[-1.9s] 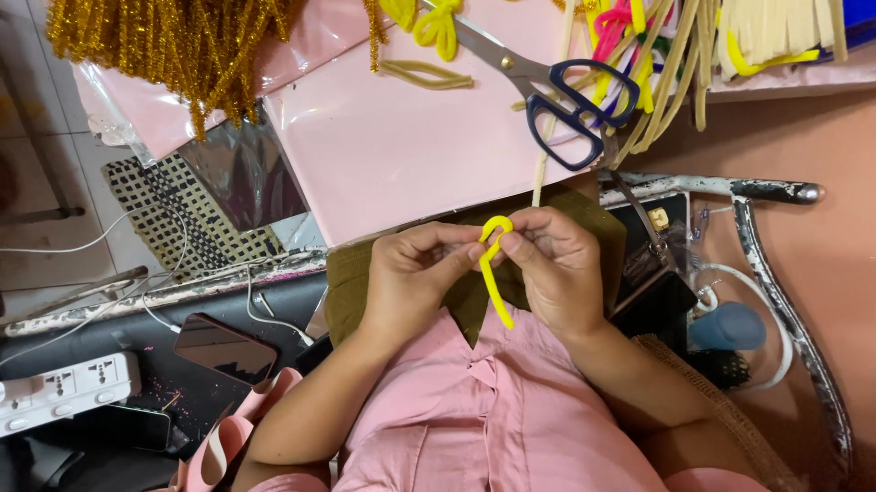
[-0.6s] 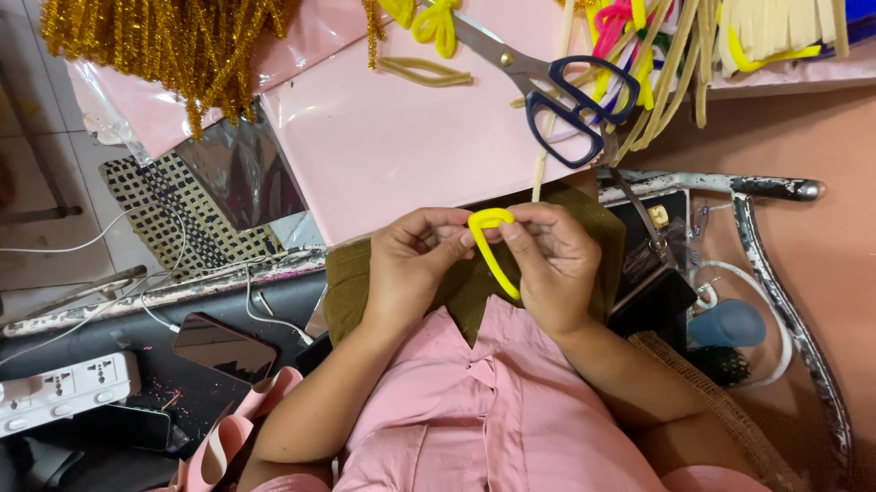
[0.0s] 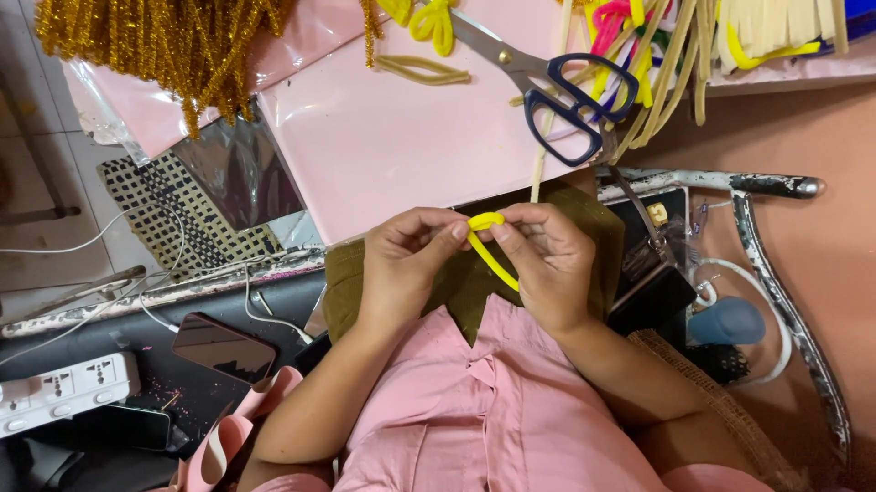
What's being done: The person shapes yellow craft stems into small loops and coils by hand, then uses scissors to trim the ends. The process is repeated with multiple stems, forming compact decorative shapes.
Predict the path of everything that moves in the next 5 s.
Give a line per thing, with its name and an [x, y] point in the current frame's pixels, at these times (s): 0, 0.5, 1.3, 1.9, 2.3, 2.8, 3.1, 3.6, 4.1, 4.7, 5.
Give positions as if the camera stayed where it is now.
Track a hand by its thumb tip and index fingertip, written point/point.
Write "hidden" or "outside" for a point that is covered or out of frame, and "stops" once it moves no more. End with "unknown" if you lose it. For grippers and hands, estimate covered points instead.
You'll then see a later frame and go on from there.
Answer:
yellow pipe cleaner heart: [479, 231] [481, 230] [473, 270] [495, 242] [471, 263] [489, 263] [471, 253] [468, 271] [459, 240] [483, 241] [480, 243]
left hand: [467, 225]/[469, 215] [470, 227]/[473, 232] [473, 256]/[469, 260] [475, 251]/[476, 255] [464, 262]/[459, 266] [477, 261]/[472, 268] [457, 254]/[454, 262] [464, 271]/[460, 282] [449, 240]/[450, 246] [476, 255]/[476, 257] [474, 260]/[470, 265]
right hand: [499, 225]/[501, 213] [500, 227]/[502, 214] [491, 251]/[488, 259] [482, 237]/[486, 246] [478, 257]/[480, 254] [487, 252]/[486, 265] [490, 254]/[482, 256] [495, 257]/[486, 263] [494, 247]/[477, 238] [509, 210]/[509, 194] [504, 216]/[512, 200]

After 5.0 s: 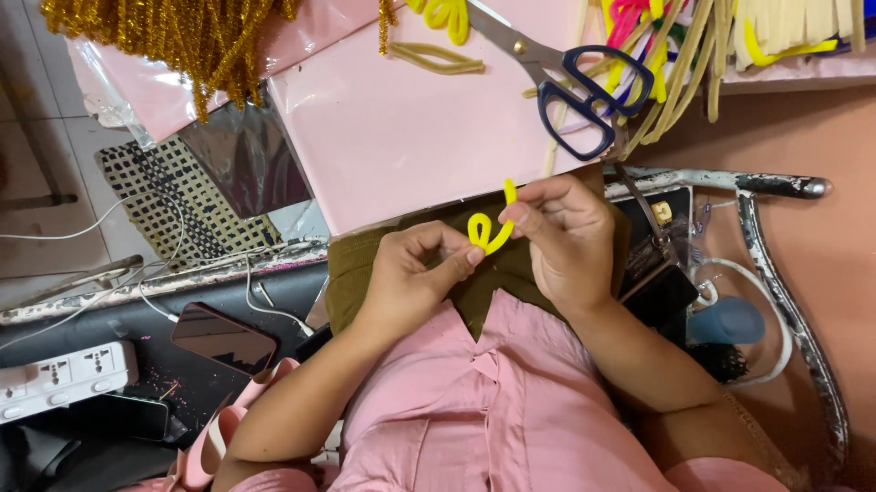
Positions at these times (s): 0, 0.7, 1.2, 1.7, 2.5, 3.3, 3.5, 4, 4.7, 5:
yellow pipe cleaner heart: [487, 235] [479, 242] [475, 241] [476, 242] [478, 239] [480, 239] [488, 244] [482, 238] [479, 246] [466, 247]
left hand: [481, 252]/[477, 258] [467, 249]/[467, 259] [460, 247]/[468, 261] [467, 258]/[468, 259] [476, 262]/[471, 261] [474, 252]/[470, 254] [477, 259]/[481, 260] [473, 250]/[476, 261] [471, 261]/[469, 281] [460, 262]/[454, 273]
right hand: [513, 208]/[521, 192] [498, 246]/[485, 246] [498, 238]/[481, 246] [496, 241]/[482, 247] [489, 253]/[487, 254] [482, 251]/[486, 247] [493, 250]/[486, 257] [503, 225]/[496, 236] [504, 215]/[478, 222] [468, 239]/[462, 243]

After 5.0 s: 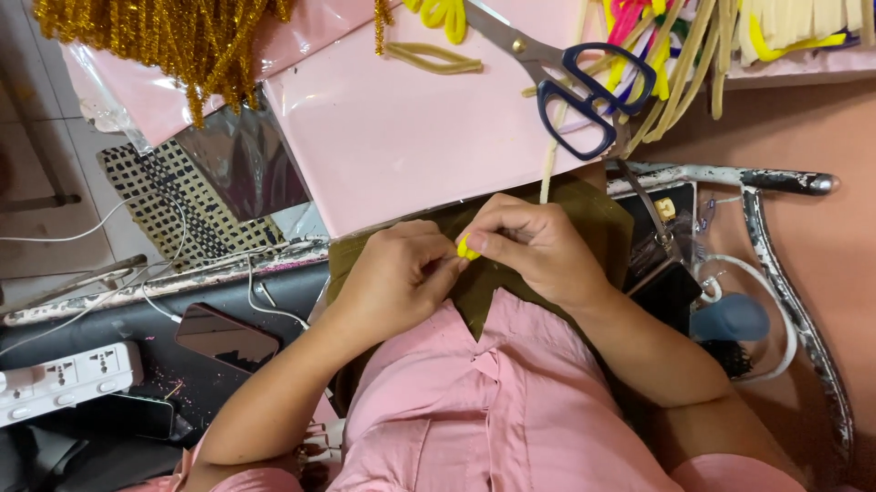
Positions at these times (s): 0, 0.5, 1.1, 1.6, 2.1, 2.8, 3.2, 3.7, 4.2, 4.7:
yellow pipe cleaner heart: [467, 247] [466, 238] [490, 283] [498, 293] [495, 291] [477, 258] [468, 238] [466, 241] [469, 248] [472, 256]
left hand: [461, 263]/[454, 274] [458, 247]/[446, 259] [485, 300]/[470, 320] [491, 311]/[466, 326] [484, 304]/[469, 320] [474, 272]/[469, 285] [464, 253]/[462, 266] [457, 255]/[456, 263] [457, 260]/[454, 271] [467, 264]/[458, 274]
right hand: [469, 240]/[462, 244] [470, 219]/[461, 236] [495, 272]/[463, 279] [497, 282]/[482, 291] [497, 264]/[483, 279] [491, 235]/[482, 257] [487, 227]/[475, 233] [483, 226]/[471, 234] [473, 220]/[459, 235] [470, 239]/[468, 257]

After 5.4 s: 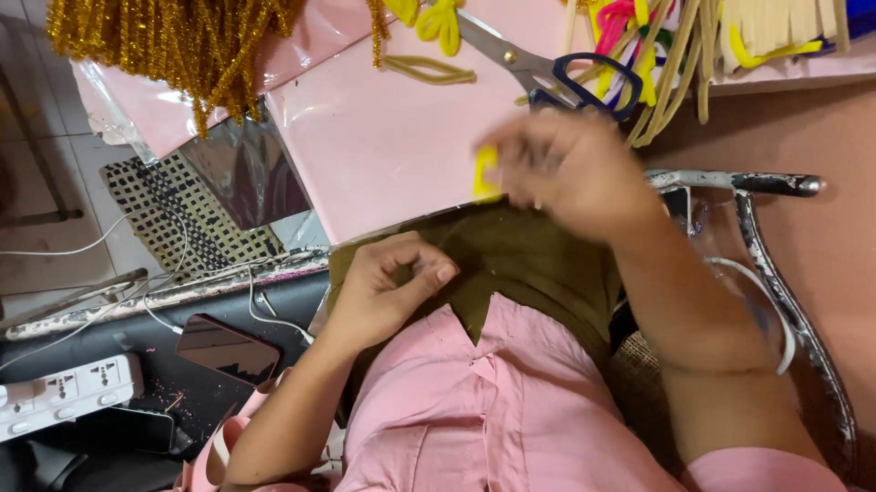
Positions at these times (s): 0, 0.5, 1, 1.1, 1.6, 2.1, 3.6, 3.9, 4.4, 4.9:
yellow pipe cleaner heart: [486, 172] outside stops
yellow pipe cleaner: hidden outside [643, 38] [583, 105] [518, 136] [480, 173] [423, 216] [413, 218] [424, 238] [409, 224]
blue-handled scissors: [542, 75] [542, 75] [542, 75] [542, 75] [542, 75] [542, 75] [542, 75] [542, 75] [542, 80] [522, 209]
left hand: [449, 271]/[451, 279] [453, 261]/[457, 267] [445, 237]/[433, 195] [457, 224]/[446, 182] [412, 204]/[428, 197] [416, 221]/[446, 219] [360, 177]/[363, 165] [371, 172]/[373, 159] [411, 177]/[426, 173] [369, 160]/[416, 155]
right hand: [491, 176]/[483, 141] outside/[639, 13] [665, 93]/[663, 104] [626, 173]/[626, 182] [644, 190]/[652, 180] [453, 264]/[449, 260] [505, 261]/[501, 284] [482, 276]/[481, 298] [578, 146]/[595, 98] [516, 303]/[513, 267]

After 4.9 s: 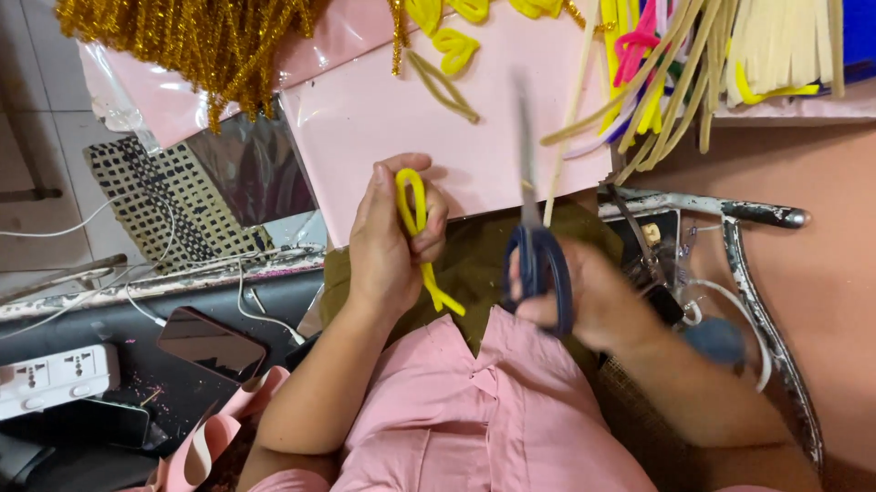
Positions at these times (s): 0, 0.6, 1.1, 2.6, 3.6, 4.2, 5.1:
yellow pipe cleaner: [418, 232] [442, 219] [475, 222] [393, 205] [455, 186] [483, 158] [484, 192]
yellow pipe cleaner piece: hidden hidden hidden [403, 216] [524, 72] stops
blue-handled scissors: [531, 225] [503, 299] [498, 286] [563, 81] stops
left hand: [382, 166]/[428, 164] [410, 150]/[486, 165] [466, 206]/[495, 239] [340, 156]/[380, 156] [404, 184]/[414, 161] [457, 219]/[441, 169] [478, 218]/[451, 175]
right hand: [517, 316]/[516, 280] [566, 354]/[505, 381] [523, 363]/[478, 359] [452, 254]/[443, 244] [540, 202]/[522, 192] [510, 227]/[502, 242] [475, 237]/[474, 266]

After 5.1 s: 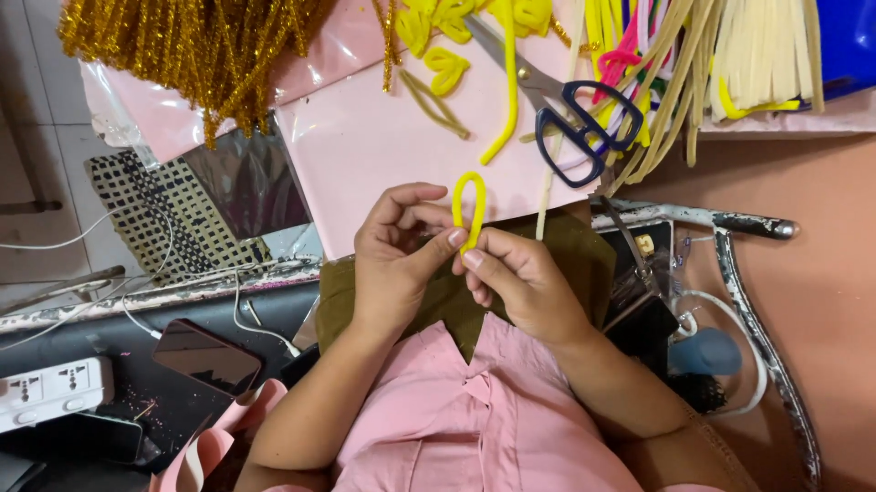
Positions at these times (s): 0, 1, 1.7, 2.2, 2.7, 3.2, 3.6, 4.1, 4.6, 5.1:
yellow pipe cleaner: [474, 205] [456, 259] [477, 307] [462, 260] [468, 259] [476, 264] [468, 242] [491, 243] stops
left hand: [468, 231]/[442, 189] [463, 253]/[459, 243] [489, 299]/[482, 254] [471, 252]/[455, 217] [454, 236]/[454, 216] [472, 276]/[478, 258] [460, 243]/[458, 231] [483, 251]/[480, 234] [480, 249]/[483, 234] [473, 248]/[479, 242]
right hand: [466, 249]/[465, 278] [507, 247]/[497, 229] [499, 270]/[483, 276] [486, 258]/[487, 227] [481, 282]/[473, 274] [531, 245]/[521, 243] [497, 267]/[494, 259] [508, 236]/[510, 223] [501, 235]/[508, 224] [488, 255]/[496, 225]

